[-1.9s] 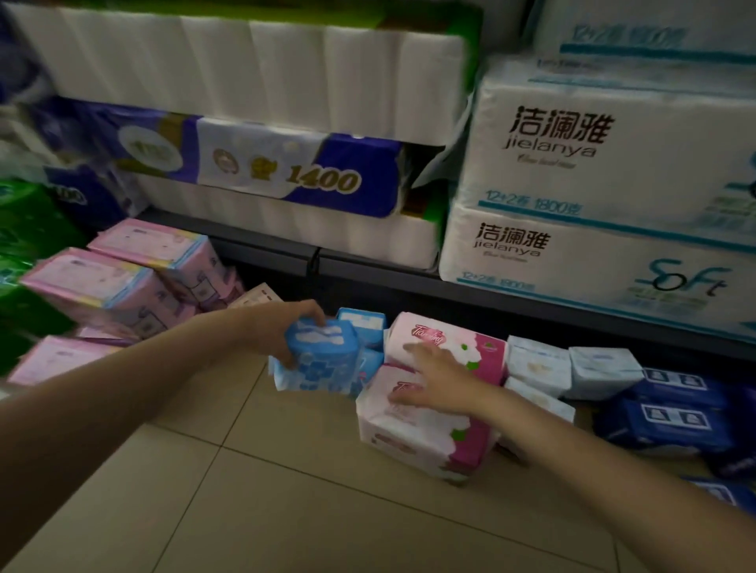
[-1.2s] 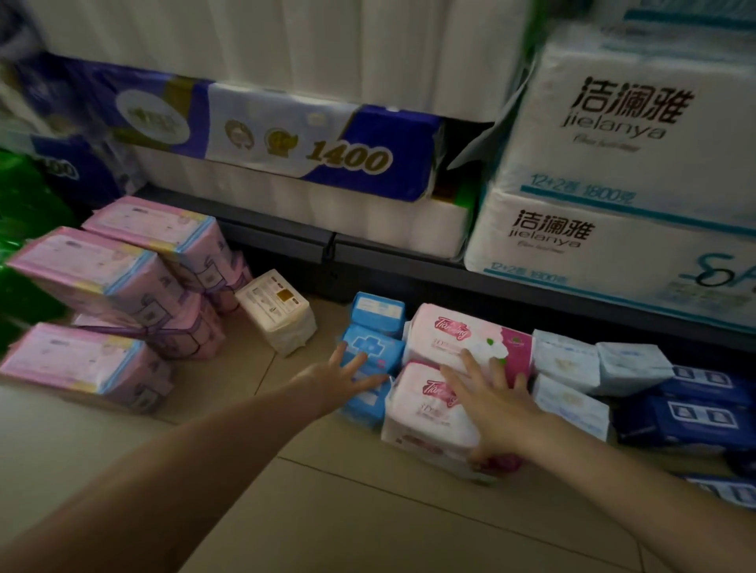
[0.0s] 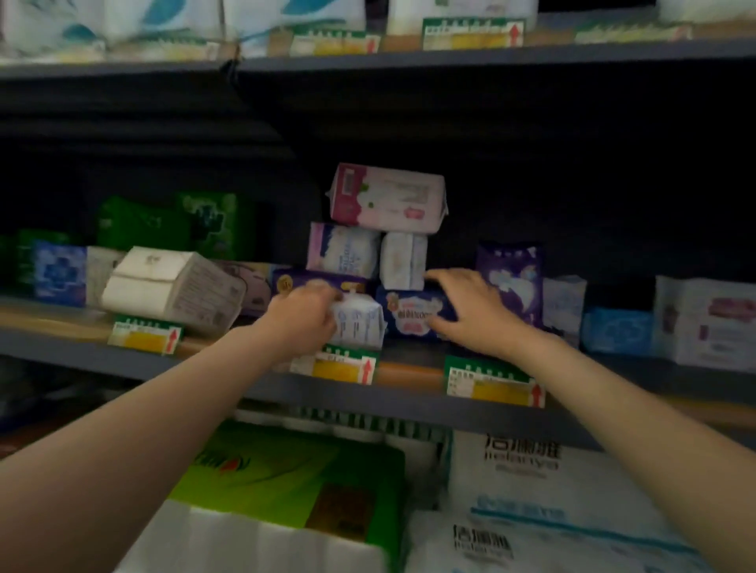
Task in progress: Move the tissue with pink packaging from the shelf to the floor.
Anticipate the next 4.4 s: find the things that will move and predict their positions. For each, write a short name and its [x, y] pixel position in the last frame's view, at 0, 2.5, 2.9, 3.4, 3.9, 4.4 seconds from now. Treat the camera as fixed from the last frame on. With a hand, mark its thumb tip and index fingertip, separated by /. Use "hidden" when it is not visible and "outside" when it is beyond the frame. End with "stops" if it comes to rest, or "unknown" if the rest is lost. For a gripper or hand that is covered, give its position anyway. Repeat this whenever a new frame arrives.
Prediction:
pink and white floral pack: [387, 198] [240, 570] outside outside outside outside
purple pack: [512, 281] [512, 281] [512, 281] [512, 281] [512, 281] [505, 309]
right hand: [422, 314]/[421, 268] outside/[261, 442] outside outside outside/[527, 544] [694, 331]/[677, 303]

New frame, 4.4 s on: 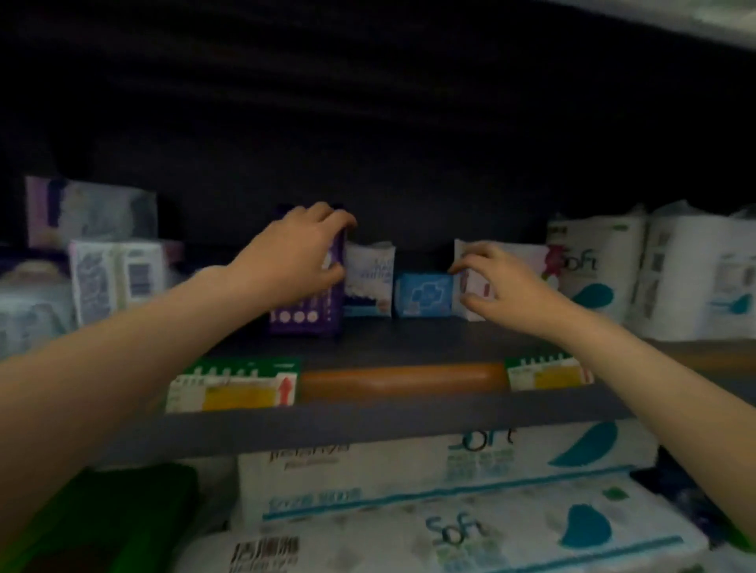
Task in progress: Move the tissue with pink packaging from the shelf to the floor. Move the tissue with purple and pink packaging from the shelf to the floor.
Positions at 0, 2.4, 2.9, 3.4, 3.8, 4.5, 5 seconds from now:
pink and white floral pack: [508, 278] outside outside outside stops
purple pack: [307, 284] hidden outside outside outside outside outside
right hand: [458, 295]/[448, 268] outside outside unknown

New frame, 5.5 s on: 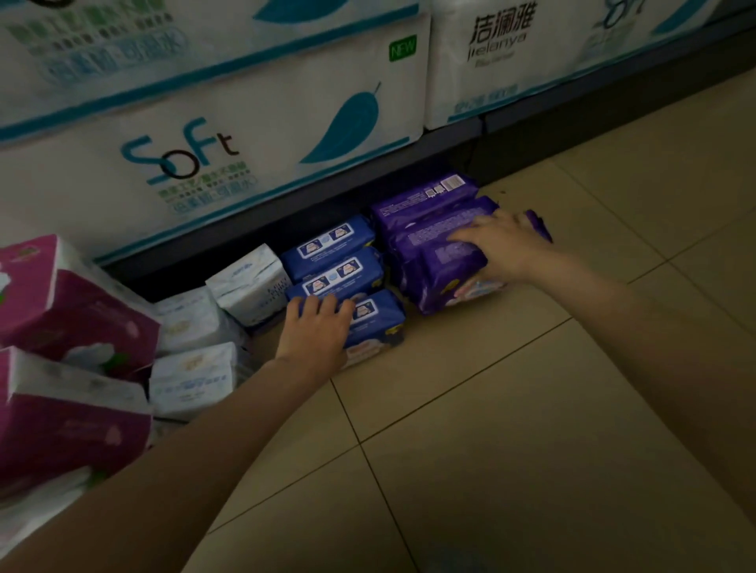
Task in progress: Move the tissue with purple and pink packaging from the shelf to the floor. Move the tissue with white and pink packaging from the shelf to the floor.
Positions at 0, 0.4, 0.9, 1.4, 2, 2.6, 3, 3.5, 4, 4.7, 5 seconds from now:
purple pack: [472, 266] [464, 283] stops
dark blue pack: [364, 326] [313, 364] stops
white cotton pack with pink edge: hidden hidden hidden hidden hidden hidden hidden hidden outside [163, 247] [271, 278]
left hand: [347, 339]/[351, 292] [293, 288]/[302, 248] unknown
right hand: [459, 280]/[445, 231] [439, 233]/[431, 196] unknown

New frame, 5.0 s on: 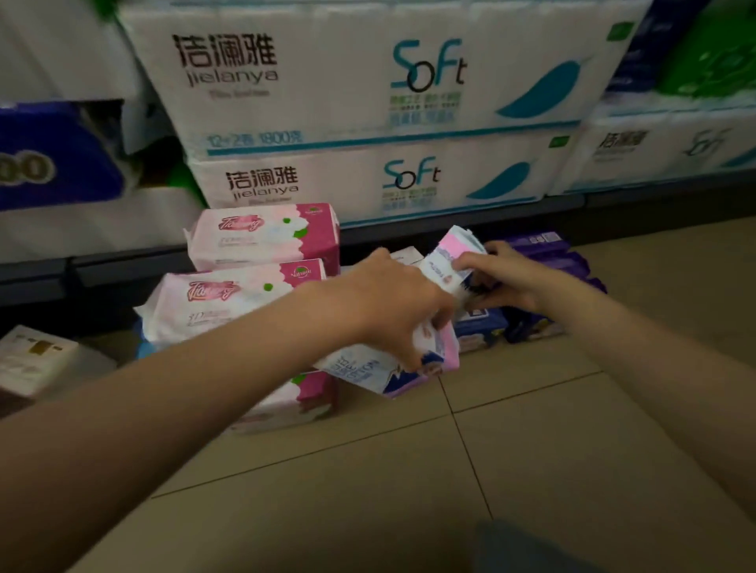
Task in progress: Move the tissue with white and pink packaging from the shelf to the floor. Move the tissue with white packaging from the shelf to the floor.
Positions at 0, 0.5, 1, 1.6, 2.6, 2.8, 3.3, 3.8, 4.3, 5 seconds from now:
white cotton pack with pink edge: [390, 354] [381, 379] [373, 367] [424, 392] [418, 352] [426, 352] hidden hidden hidden hidden
white cotton pack with pink edge: [451, 262] [438, 307] [418, 328] [412, 295] [412, 295] [412, 295] hidden hidden hidden hidden
left hand: [431, 366]/[450, 324] [409, 407]/[435, 371] [404, 382]/[428, 356] [402, 392]/[413, 338] [368, 347]/[379, 329] [399, 327]/[409, 307] outside unknown
right hand: [452, 267]/[474, 252] [432, 301]/[472, 270] [444, 324]/[426, 304] [432, 410]/[417, 335] [440, 365]/[411, 312] [418, 336]/[409, 304] outside outside unknown

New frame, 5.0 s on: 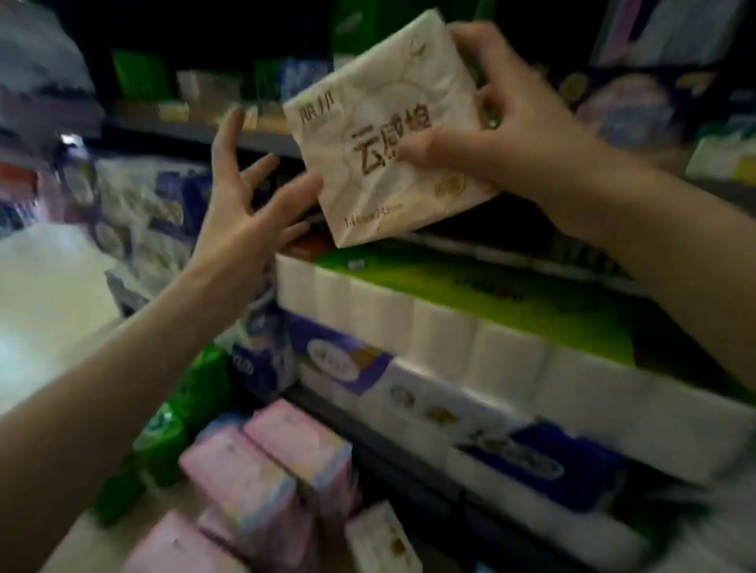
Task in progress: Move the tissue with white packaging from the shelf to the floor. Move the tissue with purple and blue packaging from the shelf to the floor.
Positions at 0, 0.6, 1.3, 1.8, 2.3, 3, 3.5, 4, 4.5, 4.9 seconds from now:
cream white pack: [390, 130] outside outside stops
purple pack: [620, 109] [620, 109] [620, 109] [620, 109] [637, 78] [671, 78] [676, 28] outside [425, 55] [352, 500]
dark blue pack: outside outside outside outside outside outside outside outside [655, 29] [432, 560]
left hand: [339, 184]/[262, 107] outside/[327, 528] [334, 530]/[346, 510] [517, 96]/[529, 63] [602, 11]/outside [638, 115]/[625, 37] [636, 73]/outside [654, 31]/outside [411, 111]/[413, 129] [339, 543]/[353, 496]
right hand: [389, 139]/[417, 43] outside/[377, 572] [382, 532]/[399, 504] outside [666, 121]/[687, 46] outside outside outside [636, 13]/[574, 53] [417, 545]/[424, 494]

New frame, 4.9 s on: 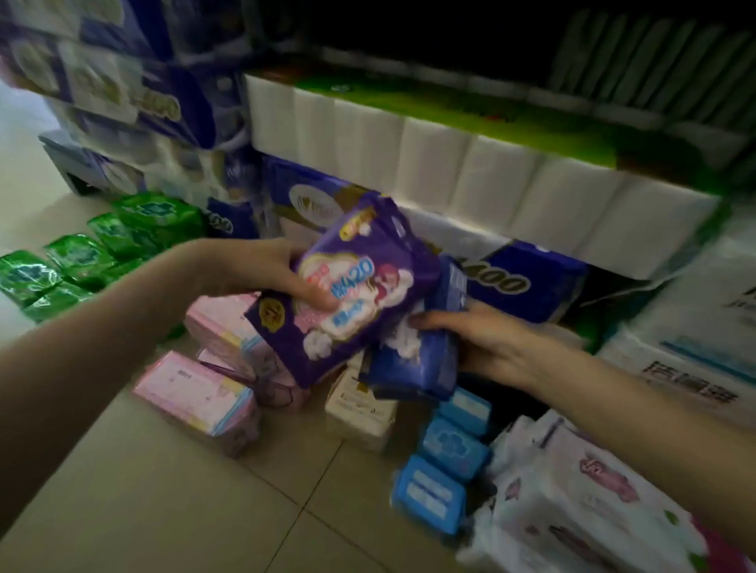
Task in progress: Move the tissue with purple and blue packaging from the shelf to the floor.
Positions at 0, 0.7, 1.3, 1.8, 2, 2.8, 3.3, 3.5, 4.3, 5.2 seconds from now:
purple pack: [345, 289] [295, 415] [749, 386] outside outside outside outside outside stops
dark blue pack: [416, 337] [409, 359] outside outside outside outside outside outside outside outside
left hand: [335, 316]/[345, 298] [294, 421]/[303, 397] [725, 405]/[708, 385] outside outside outside outside outside outside outside
right hand: [402, 330]/[408, 302] [396, 363]/[414, 320] outside outside outside outside outside outside outside outside

